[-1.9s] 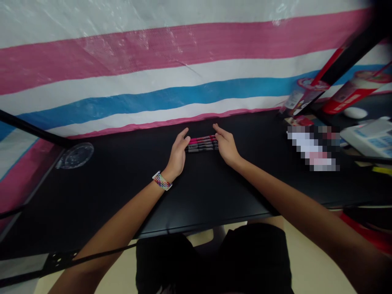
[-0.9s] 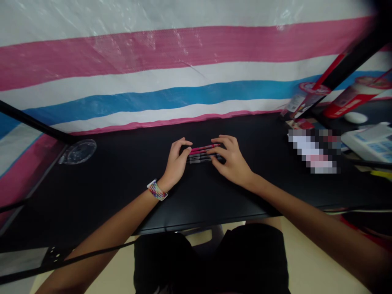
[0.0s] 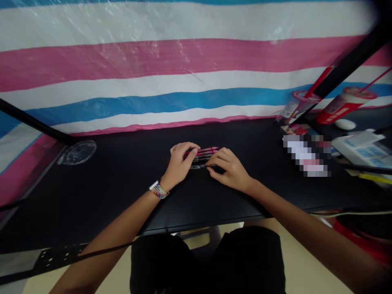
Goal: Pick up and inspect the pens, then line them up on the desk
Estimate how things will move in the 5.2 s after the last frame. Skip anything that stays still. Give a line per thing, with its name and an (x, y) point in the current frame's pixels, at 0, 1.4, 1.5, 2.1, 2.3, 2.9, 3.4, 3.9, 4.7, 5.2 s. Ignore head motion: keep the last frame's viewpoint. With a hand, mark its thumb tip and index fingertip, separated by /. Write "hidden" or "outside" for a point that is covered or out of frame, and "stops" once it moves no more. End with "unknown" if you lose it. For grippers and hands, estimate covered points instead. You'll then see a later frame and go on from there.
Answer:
black pen with clear barrel: (202, 167) (200, 136) (200, 137) (199, 134) (199, 135) (197, 133) (197, 133) (200, 132) stops
left hand: (196, 149)/(201, 151) (194, 139)/(195, 137) (193, 138)/(194, 142) (187, 133)/(187, 143) (189, 138)/(187, 133) (188, 137)/(186, 133) (183, 128)/(182, 146) (186, 135)/(187, 133) stops
right hand: (210, 166)/(206, 168) (211, 135)/(210, 133) (211, 135)/(210, 132) (210, 136)/(209, 131) (211, 136)/(209, 131) (211, 133)/(211, 131) (211, 133)/(211, 130) (214, 130)/(214, 128) (218, 128)/(218, 126) (220, 127)/(219, 125)

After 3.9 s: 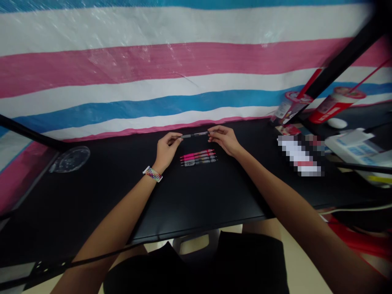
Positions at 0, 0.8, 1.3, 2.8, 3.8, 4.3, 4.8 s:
left hand: (182, 139)/(182, 136) (180, 137)/(180, 135) (179, 137)/(180, 135) (178, 136)/(178, 134) (178, 132)/(178, 147) (177, 133)/(179, 147) (183, 140)/(181, 131)
right hand: (209, 133)/(210, 131) (213, 131)/(213, 128) (215, 130)/(215, 128) (218, 129)/(217, 128) (207, 136)/(206, 133) stops

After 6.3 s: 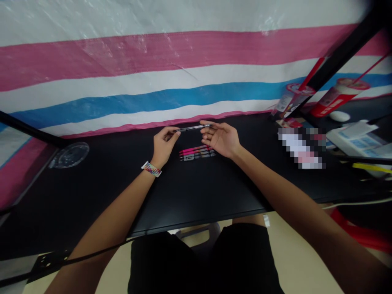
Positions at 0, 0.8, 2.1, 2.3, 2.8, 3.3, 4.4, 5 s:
black pen with clear barrel: (194, 127) (195, 129) (194, 137) (197, 142) (198, 147) stops
black pen with clear barrel: (198, 157) (198, 157) (198, 157) (198, 157) (198, 157) (198, 157) (193, 161) (195, 144)
left hand: (181, 132)/(179, 130) (182, 133)/(181, 131) (185, 138)/(184, 135) (188, 144)/(188, 144) (187, 147)/(188, 147) (187, 144)/(189, 146) (187, 142)/(189, 146) (184, 134)/(180, 146)
right hand: (214, 125)/(201, 123) (214, 126)/(207, 122) (207, 137)/(205, 136) (210, 140)/(207, 140) (210, 144)/(206, 146) (202, 147)/(200, 151) (195, 162)/(193, 164) (198, 143)/(198, 141)

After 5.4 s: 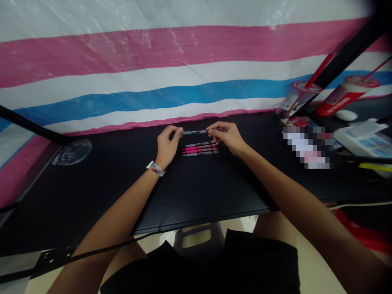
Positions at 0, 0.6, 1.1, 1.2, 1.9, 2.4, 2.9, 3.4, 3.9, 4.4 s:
left hand: (182, 128)/(182, 134) (188, 134)/(188, 136) (189, 136)/(188, 131) (188, 134)/(187, 135) (188, 133)/(186, 131) (183, 129)/(184, 136) (180, 130)/(180, 128) (180, 129)/(180, 127) (188, 135)/(183, 125) (185, 131)/(183, 124)
right hand: (208, 132)/(207, 131) (209, 128)/(210, 129) (210, 128)/(209, 124) (210, 128)/(210, 124) (210, 128)/(211, 125) (211, 126)/(211, 124) (215, 124)/(216, 122) (216, 124)/(217, 122) (211, 127)/(211, 125) (210, 128)/(211, 126)

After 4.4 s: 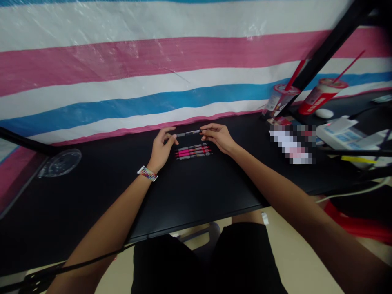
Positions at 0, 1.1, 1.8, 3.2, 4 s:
left hand: (177, 136)/(175, 128) (178, 136)/(179, 136) (179, 136)/(177, 135) (179, 137)/(180, 137) (181, 140)/(182, 139)
right hand: (202, 131)/(202, 129) (201, 131)/(202, 130) (207, 128)/(203, 126) (207, 122)/(202, 123) (201, 136)/(200, 135)

